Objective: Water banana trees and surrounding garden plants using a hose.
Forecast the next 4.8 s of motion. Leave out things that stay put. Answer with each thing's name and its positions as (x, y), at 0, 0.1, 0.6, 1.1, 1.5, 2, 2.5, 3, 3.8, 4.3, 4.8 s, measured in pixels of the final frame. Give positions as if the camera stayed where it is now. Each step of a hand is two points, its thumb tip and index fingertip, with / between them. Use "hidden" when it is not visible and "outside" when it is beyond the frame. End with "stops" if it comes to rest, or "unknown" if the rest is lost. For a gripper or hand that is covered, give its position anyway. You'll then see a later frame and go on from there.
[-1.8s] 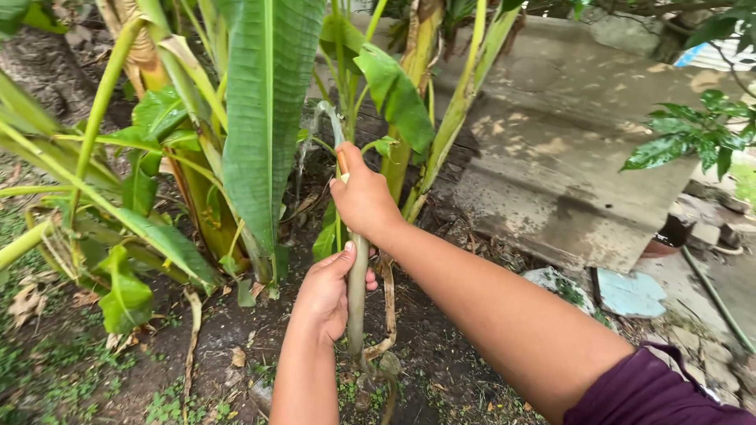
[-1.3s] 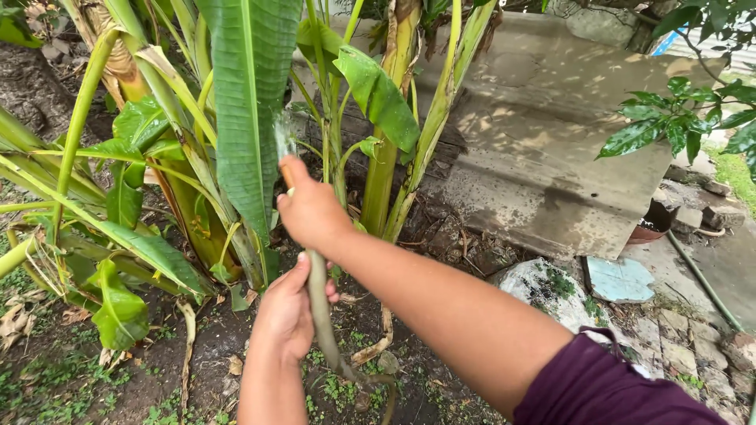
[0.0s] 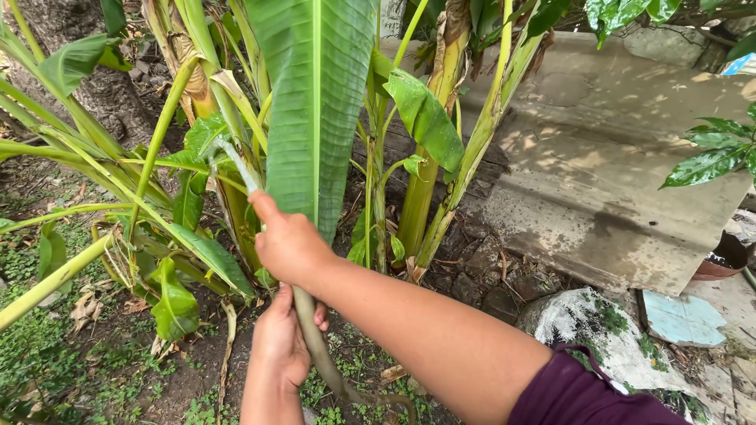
garden hose: (304, 305) (312, 302) (354, 295) (357, 289) (379, 263) (401, 208) (420, 243) (428, 254) (444, 254) (459, 265) (460, 269)
left hand: (285, 282)/(311, 286) (295, 281)/(321, 286) (341, 270)/(364, 284) (343, 272)/(370, 289) (367, 238)/(391, 259) (384, 176)/(412, 196) (392, 213)/(422, 232) (406, 228)/(430, 248) (432, 226)/(451, 247) (447, 241)/(467, 262) (448, 243)/(468, 264)
right hand: (258, 234)/(251, 195) (274, 232)/(266, 195) (324, 225)/(327, 188) (334, 227)/(339, 192) (359, 190)/(365, 157) (371, 124)/(373, 81) (377, 164)/(370, 126) (400, 184)/(395, 148) (439, 185)/(441, 153) (456, 202)/(461, 175) (455, 204)/(460, 177)

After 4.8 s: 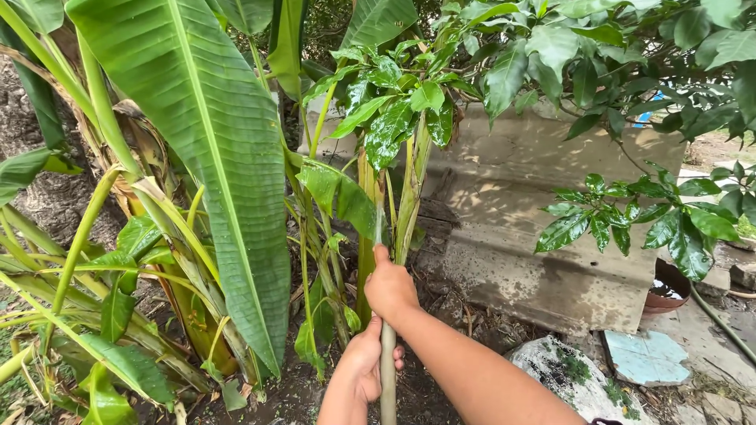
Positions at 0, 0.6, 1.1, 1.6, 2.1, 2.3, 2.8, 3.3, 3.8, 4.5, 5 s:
garden hose: (387, 340) (367, 363) (325, 387) (245, 417) (280, 398) (300, 391) (261, 401) (239, 405) (286, 394) (228, 407) (210, 412)
left hand: (376, 314)/(397, 334) (355, 339)/(374, 350) (303, 363)/(328, 372) (222, 393)/(253, 399) (264, 369)/(290, 381) (283, 361)/(308, 377) (246, 373)/(272, 384) (222, 377)/(249, 390) (272, 367)/(296, 380) (211, 383)/(237, 390) (194, 388)/(219, 391)
right hand: (374, 276)/(379, 247) (347, 294)/(349, 263) (290, 325)/(286, 293) (198, 358)/(191, 323) (246, 333)/(245, 300) (271, 327)/(271, 293) (229, 338)/(226, 301) (198, 346)/(190, 310) (254, 333)/(250, 300) (178, 354)/(163, 321) (152, 368)/(126, 333)

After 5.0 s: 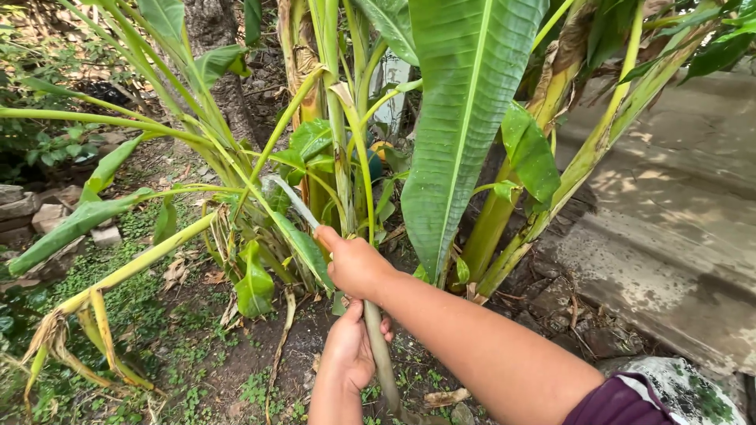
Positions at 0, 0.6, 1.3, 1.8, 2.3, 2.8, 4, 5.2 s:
left hand: (357, 293)/(379, 304) (351, 302)/(372, 312) (346, 311)/(370, 319) (344, 313)/(367, 318) (350, 310)/(376, 317) (354, 304)/(382, 312) (340, 283)/(366, 293) (344, 282)/(373, 300)
right hand: (333, 265)/(317, 228) (327, 271)/(311, 238) (329, 282)/(312, 248) (329, 281)/(314, 251) (333, 281)/(315, 252) (335, 275)/(319, 245) (330, 273)/(320, 213) (341, 266)/(344, 214)

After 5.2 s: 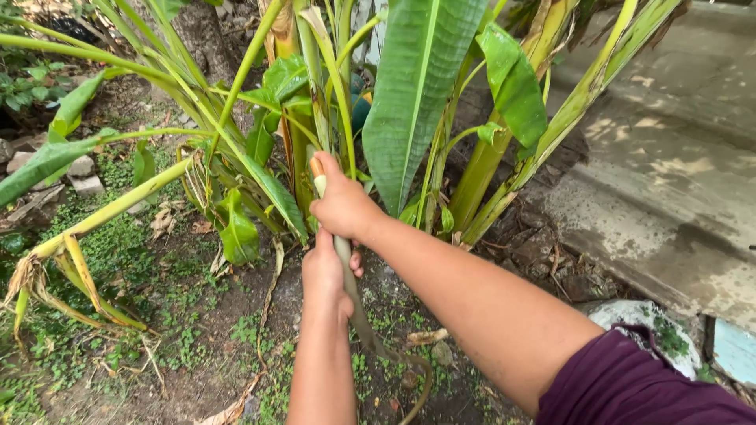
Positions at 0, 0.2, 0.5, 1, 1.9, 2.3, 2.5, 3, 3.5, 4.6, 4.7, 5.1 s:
garden hose: (343, 253) (346, 253) (351, 254) (380, 246) (396, 258) (407, 262) (415, 259) (408, 241) (412, 245) (357, 243) (351, 245) (350, 246)
left hand: (321, 220)/(350, 238) (325, 220)/(352, 237) (333, 220)/(359, 238) (364, 213)/(388, 234) (384, 225)/(408, 249) (393, 232)/(417, 254) (401, 229)/(426, 252) (395, 219)/(421, 245) (397, 220)/(424, 249) (336, 219)/(368, 240) (326, 220)/(360, 239) (320, 220)/(358, 236)
right hand: (317, 205)/(320, 151) (319, 205)/(321, 148) (326, 206)/(330, 149) (359, 198)/(368, 143) (377, 208)/(391, 156) (389, 214)/(401, 164) (398, 211)/(413, 161) (391, 197)/(410, 156) (394, 197)/(407, 154) (332, 197)/(330, 152) (318, 200)/(311, 154) (313, 204)/(299, 154)

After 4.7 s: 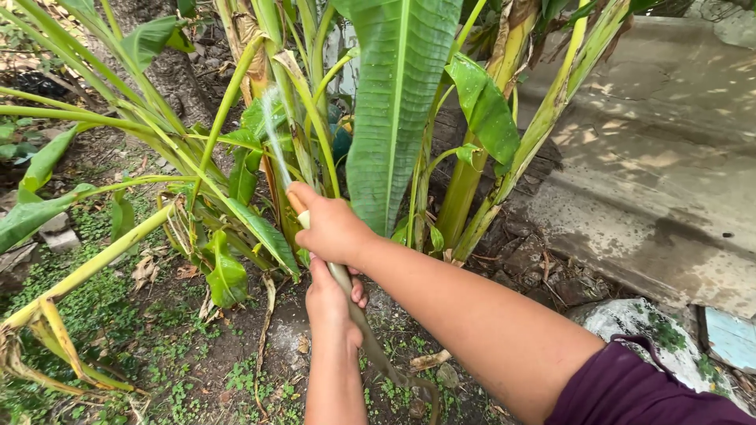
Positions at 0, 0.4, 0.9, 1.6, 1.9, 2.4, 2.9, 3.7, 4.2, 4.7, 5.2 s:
garden hose: (339, 276) (339, 278) (346, 277) (378, 272) (375, 273) (342, 284) (388, 277) (370, 280) (365, 277) (418, 277) (388, 273)
left hand: (312, 254)/(348, 269) (305, 254)/(345, 267) (315, 254)/(353, 267) (352, 245)/(386, 266) (348, 247)/(384, 268) (312, 261)/(349, 277) (364, 253)/(397, 276) (346, 258)/(380, 279) (341, 255)/(375, 276) (398, 249)/(429, 274) (364, 249)/(397, 272)
right hand: (302, 235)/(290, 190) (298, 239)/(279, 191) (308, 241)/(295, 192) (346, 231)/(342, 180) (344, 232)/(338, 182) (304, 247)/(297, 196) (359, 238)/(355, 188) (340, 242)/(338, 193) (335, 238)/(330, 191) (394, 234)/(395, 187) (360, 235)/(357, 189)

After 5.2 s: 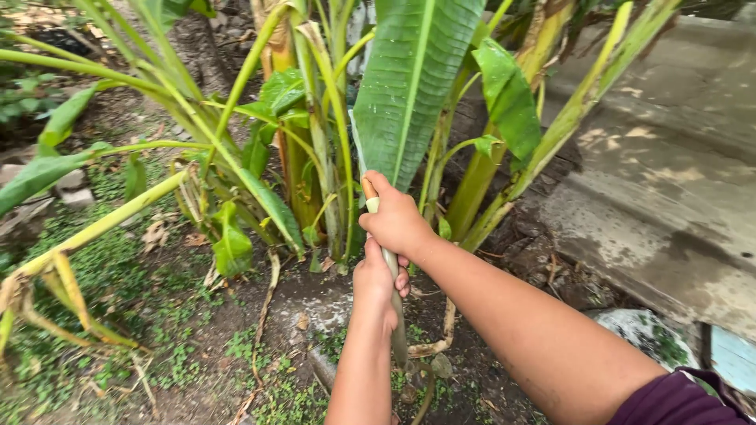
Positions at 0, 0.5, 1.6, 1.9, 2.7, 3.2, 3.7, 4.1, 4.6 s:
garden hose: (390, 260) (363, 264) (317, 266) (314, 267) (388, 266) (426, 276) (465, 295) (521, 314) (569, 334)
left hand: (368, 234)/(399, 259) (338, 241)/(372, 263) (287, 247)/(327, 264) (284, 247)/(324, 263) (365, 240)/(398, 264) (406, 247)/(435, 274) (448, 267)/(474, 300) (501, 283)/(527, 318) (548, 298)/(577, 339)
right hand: (365, 220)/(366, 174) (333, 226)/(328, 177) (276, 236)/(260, 185) (273, 237)/(255, 186) (360, 229)/(354, 180) (403, 234)/(405, 186) (450, 252)/(457, 206) (502, 267)/(513, 219) (556, 286)/(563, 235)

